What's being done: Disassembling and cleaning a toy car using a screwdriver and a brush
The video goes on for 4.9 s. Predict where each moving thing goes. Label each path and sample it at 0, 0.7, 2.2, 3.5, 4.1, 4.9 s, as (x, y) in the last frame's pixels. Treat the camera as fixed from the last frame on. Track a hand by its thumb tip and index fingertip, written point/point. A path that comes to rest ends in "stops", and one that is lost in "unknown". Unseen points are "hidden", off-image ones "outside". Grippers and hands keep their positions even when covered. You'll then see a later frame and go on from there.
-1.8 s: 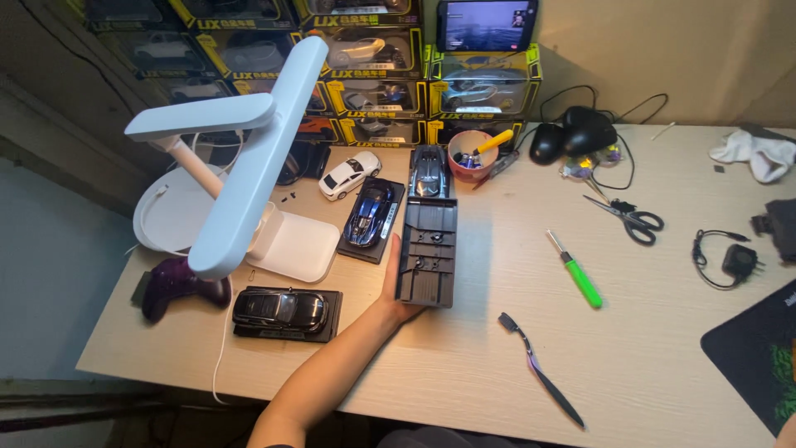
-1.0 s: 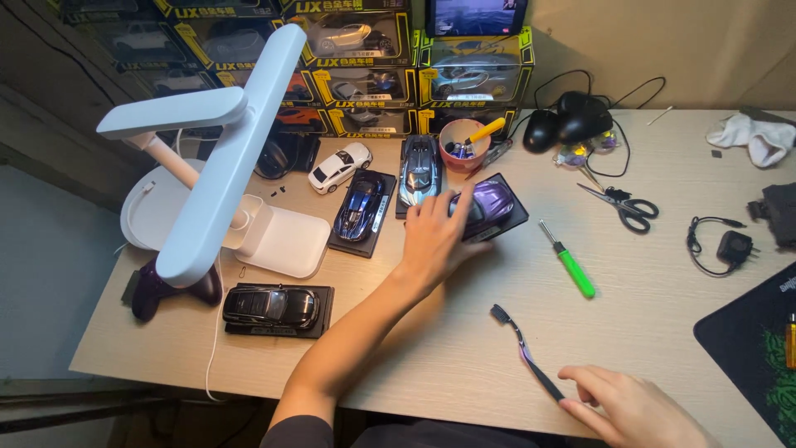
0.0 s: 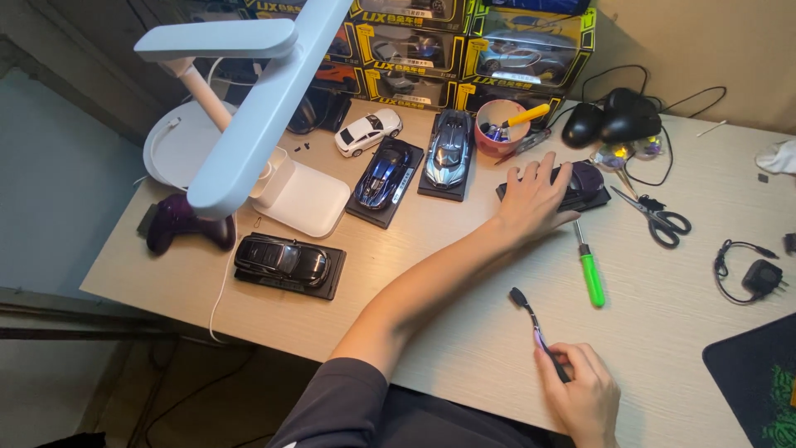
black toy car on black display base: (287, 264) (290, 270) (451, 240) (449, 239) (453, 248) (458, 255)
black and purple toothbrush: (544, 345) (548, 339) hidden (530, 287) hidden hidden
left hand: (578, 218)/(564, 166) (300, 299)/(298, 241) (428, 229)/(462, 248) (424, 228)/(455, 250) (426, 233)/(457, 254) (436, 238)/(462, 261)
right hand: (541, 352)/(549, 353) (545, 348)/(556, 344) (450, 285)/(453, 272) (431, 269)/(442, 267) (440, 256)/(443, 256) (451, 258)/(453, 269)

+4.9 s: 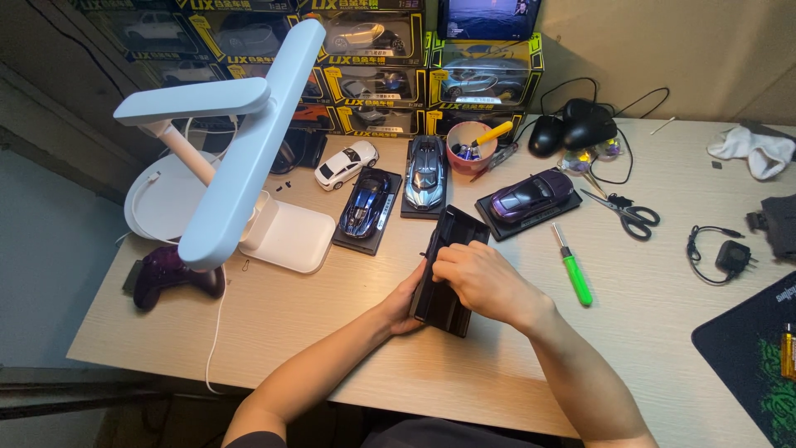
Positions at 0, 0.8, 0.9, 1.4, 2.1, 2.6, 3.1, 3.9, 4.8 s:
right hand: (443, 273)/(447, 284) (438, 280)/(442, 276) (437, 278)/(442, 275) (434, 278)/(440, 277) (438, 273)/(444, 269) (441, 271)/(434, 269) (445, 268)/(439, 275) stops

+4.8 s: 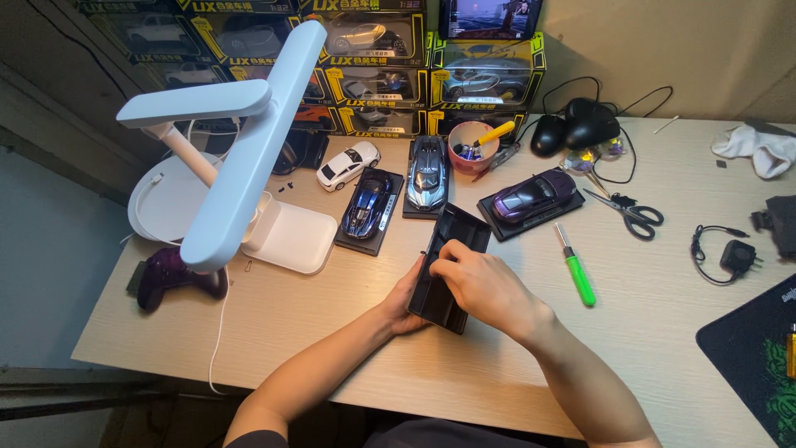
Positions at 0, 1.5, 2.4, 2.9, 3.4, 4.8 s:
right hand: (444, 271)/(438, 276) (435, 284)/(440, 276) (433, 274)/(444, 269) (441, 271)/(438, 268) (436, 272)/(445, 267) (436, 270)/(436, 258)

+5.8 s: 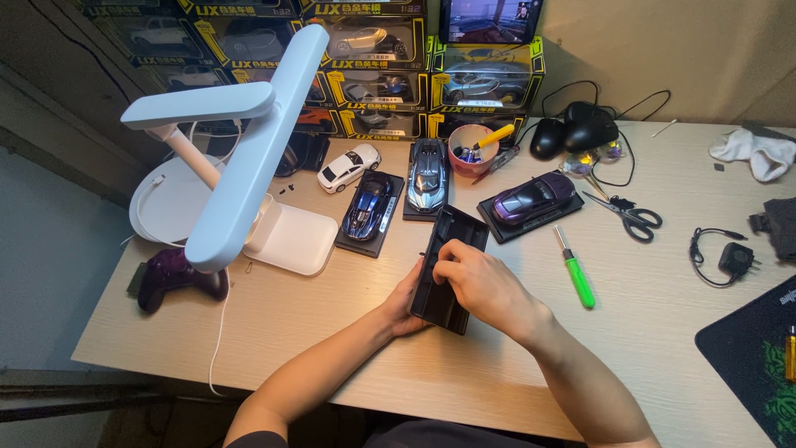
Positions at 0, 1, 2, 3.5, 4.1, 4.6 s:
black toy car on black display base: (448, 269) (447, 265) (444, 262) (429, 252) (422, 251) (437, 258)
left hand: (424, 257)/(456, 271) (420, 256)/(452, 269) (418, 255)/(453, 270) (399, 246)/(440, 254) (392, 248)/(432, 248) (410, 253)/(443, 256)
right hand: (446, 271)/(441, 281) (439, 274)/(436, 278) (438, 274)/(443, 275) (507, 212)/(507, 211) (471, 257)/(468, 250) (444, 245)/(447, 238)

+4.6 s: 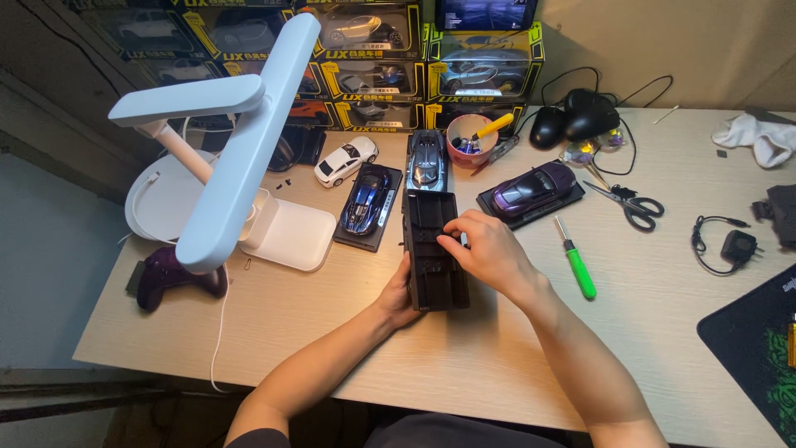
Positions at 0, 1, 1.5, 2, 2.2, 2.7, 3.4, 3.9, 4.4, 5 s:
left hand: (408, 246)/(442, 248) (423, 253)/(448, 262) (417, 250)/(450, 260) (418, 251)/(453, 264) (416, 250)/(454, 262) (415, 247)/(453, 262) (417, 248)/(453, 261) (419, 250)/(451, 266) stops
right hand: (442, 238)/(446, 231) (452, 244)/(451, 242) (448, 237)/(455, 235) (453, 244)/(449, 239) (453, 243)/(450, 237) (453, 241)/(460, 237) (458, 231)/(454, 238) (453, 246)/(459, 239) stops

